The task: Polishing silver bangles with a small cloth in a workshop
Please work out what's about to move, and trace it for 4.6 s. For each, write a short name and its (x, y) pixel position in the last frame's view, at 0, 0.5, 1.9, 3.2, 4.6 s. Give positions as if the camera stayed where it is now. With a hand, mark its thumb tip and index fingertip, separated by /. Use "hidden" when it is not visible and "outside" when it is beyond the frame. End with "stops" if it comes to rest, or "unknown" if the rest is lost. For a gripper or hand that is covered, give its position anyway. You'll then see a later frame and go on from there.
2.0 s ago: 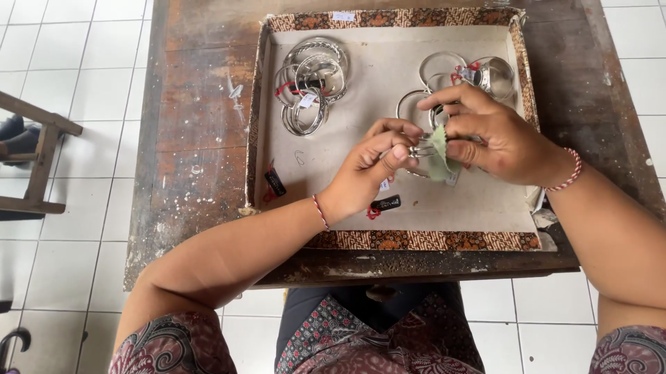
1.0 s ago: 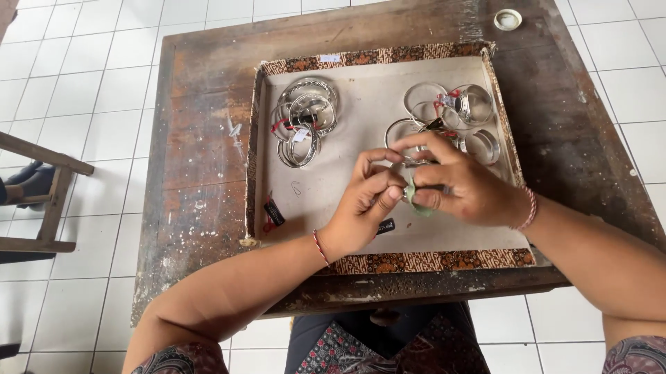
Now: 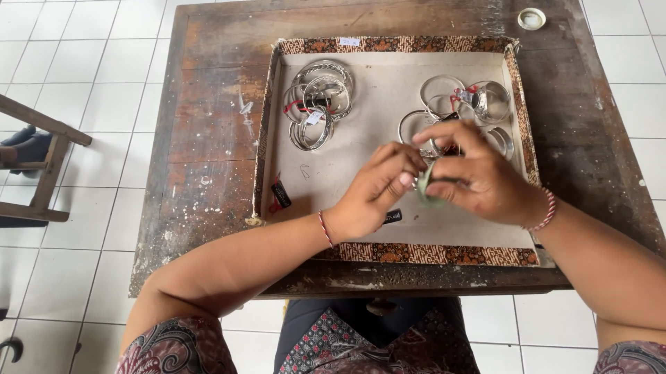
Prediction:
left hand: (410, 172)/(412, 188) (419, 169)/(419, 177) (411, 163)/(399, 190) (408, 155)/(404, 184) (414, 160)/(403, 182)
right hand: (422, 189)/(437, 185) (435, 171)/(449, 166) (425, 176)/(430, 185) (432, 165)/(445, 172) (419, 168)/(425, 174)

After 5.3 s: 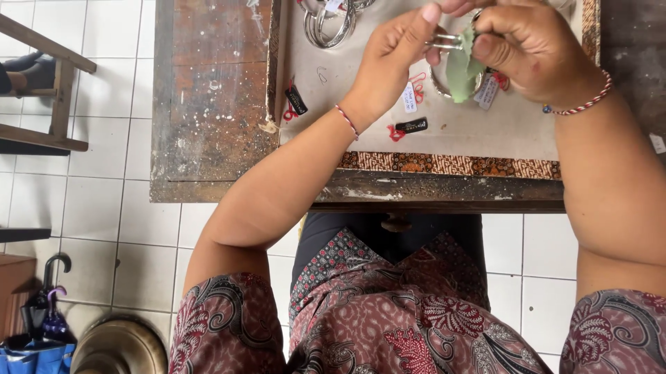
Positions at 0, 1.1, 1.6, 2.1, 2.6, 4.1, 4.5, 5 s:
small green polishing cloth: (462, 68) (458, 76) (457, 57) (451, 72) (449, 72) (455, 56) stops
left hand: (432, 12)/(448, 48) (447, 28)/(446, 73) (421, 6)/(433, 26) (435, 19)/(440, 47) (436, 24)/(435, 53) (428, 10)/(428, 40) (433, 18)/(430, 39) (442, 25)/(421, 56)
right hand: (476, 46)/(475, 52) (467, 49)/(456, 66) (473, 46)/(483, 53) (464, 50)/(451, 59) (462, 50)/(459, 64) (451, 52)/(478, 61) (456, 49)/(484, 61) (434, 72)/(466, 56)

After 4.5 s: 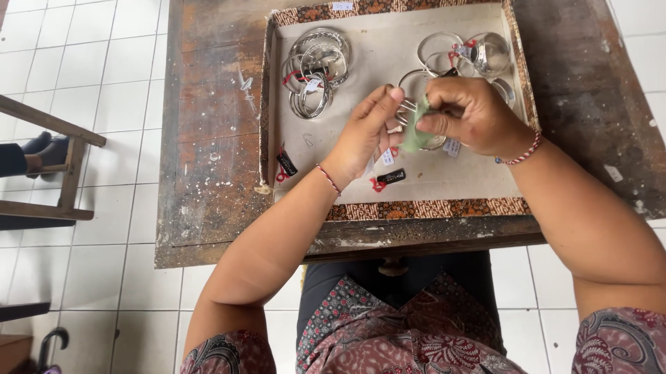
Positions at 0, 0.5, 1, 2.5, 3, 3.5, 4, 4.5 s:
small green polishing cloth: (417, 127) (417, 123) (418, 117) (417, 107) (417, 108) (420, 122) (422, 129) (422, 130)
left hand: (396, 92)/(397, 107) (401, 100)/(389, 123) (409, 106)/(403, 124) (380, 86)/(398, 115) (389, 89)/(396, 122) (393, 91)/(393, 122) (391, 93)/(391, 123) (397, 97)/(397, 127)
right hand: (416, 117)/(441, 124) (402, 134)/(426, 120) (409, 115)/(423, 108) (418, 104)/(423, 106) (417, 98)/(429, 109) (416, 99)/(432, 113) (417, 102)/(433, 121) (412, 107)/(439, 126)

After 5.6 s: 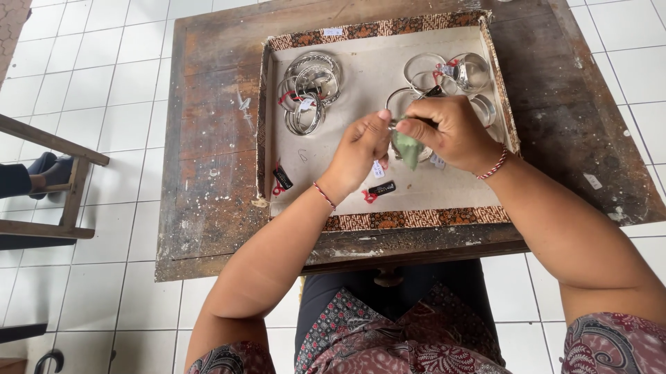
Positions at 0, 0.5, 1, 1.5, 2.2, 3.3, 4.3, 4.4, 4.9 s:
small green polishing cloth: (407, 146) (395, 121) (403, 135) (401, 147) (404, 153) (406, 158) (399, 149) (405, 156) (405, 156)
multi-band silver bangle with tag: (393, 131) (387, 116) (386, 128) (382, 136) (386, 139) (391, 144) (378, 136) (389, 141) (387, 141)
left hand: (384, 110)/(385, 141) (370, 100)/(373, 131) (384, 115)/(383, 139) (362, 106)/(375, 136) (372, 114)/(381, 150) (388, 126)/(381, 156) (362, 106)/(372, 140) (387, 120)/(387, 153) (378, 118)/(381, 152)
right hand: (397, 118)/(412, 135) (398, 120)/(398, 114) (398, 118)/(394, 116) (400, 126)/(403, 139) (395, 134)/(403, 146) stops

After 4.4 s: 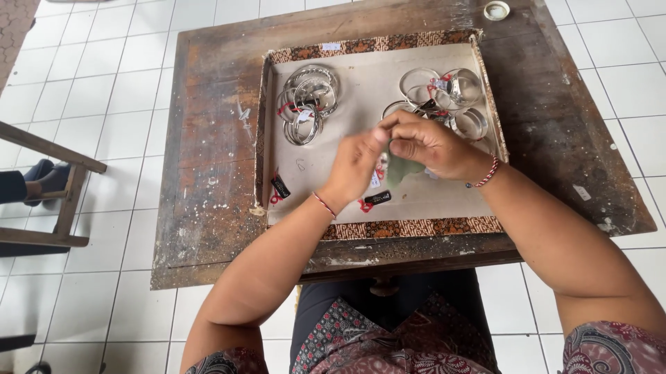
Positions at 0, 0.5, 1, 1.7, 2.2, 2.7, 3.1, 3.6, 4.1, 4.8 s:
small green polishing cloth: (401, 166) (400, 166) (392, 150) (393, 150) (392, 149) (395, 135) (396, 136) (399, 135) (397, 131) (402, 137)
multi-band silver bangle with tag: (385, 152) (383, 152) (374, 139) (380, 137) (378, 136) (382, 139) (384, 140) (386, 142) (387, 142) (382, 137)
left hand: (383, 131)/(383, 163) (374, 129)/(378, 162) (362, 120)/(374, 145) (379, 124)/(384, 136) (376, 124)/(382, 137) (373, 119)/(378, 138) (376, 121)/(381, 142) (379, 121)/(385, 145) (374, 120)/(378, 145) (368, 113)/(372, 139)
right hand: (387, 146)/(400, 158) (388, 144)/(398, 158) (393, 140)/(398, 151) (388, 134)/(395, 149) (393, 132)/(398, 144) (394, 120)/(389, 114) (392, 120)/(395, 112) (395, 121)/(397, 115) (399, 116)/(408, 113) (399, 118)/(404, 106)

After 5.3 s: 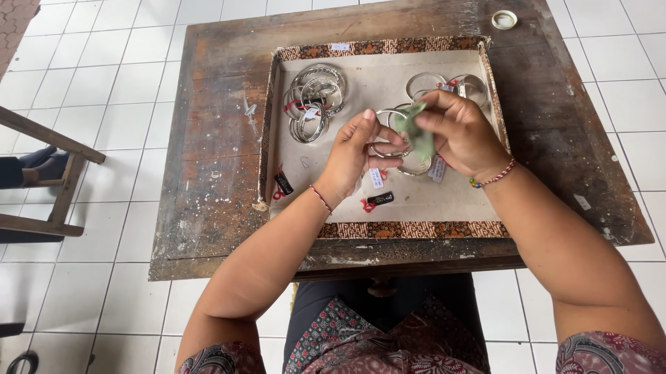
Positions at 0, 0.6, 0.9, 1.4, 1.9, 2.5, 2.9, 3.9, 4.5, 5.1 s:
small green polishing cloth: (415, 129) (402, 130) (414, 120) (415, 153) (402, 144) (409, 128) (407, 128) (421, 121) (406, 114) (412, 122)
multi-band silver bangle with tag: (390, 134) (394, 143) (406, 148) (398, 151) (384, 128) (376, 118) (382, 129) (408, 140) (407, 145) (400, 141)
left hand: (370, 111)/(376, 138) (385, 123)/(391, 145) (395, 129)/(401, 150) (397, 132)/(400, 152) (388, 129)/(389, 122) (380, 122)/(377, 97) (390, 127)/(391, 123) (399, 137)/(400, 145) (392, 132)/(398, 144) (389, 125)/(395, 103)
right hand: (416, 120)/(414, 110) (401, 119)/(401, 122) (415, 105)/(406, 122) (401, 134)/(409, 149) (402, 130)/(409, 148) (411, 122)/(408, 132) (405, 124)/(411, 136) (415, 102)/(417, 103) (409, 121)/(420, 116) (410, 116)/(416, 122)

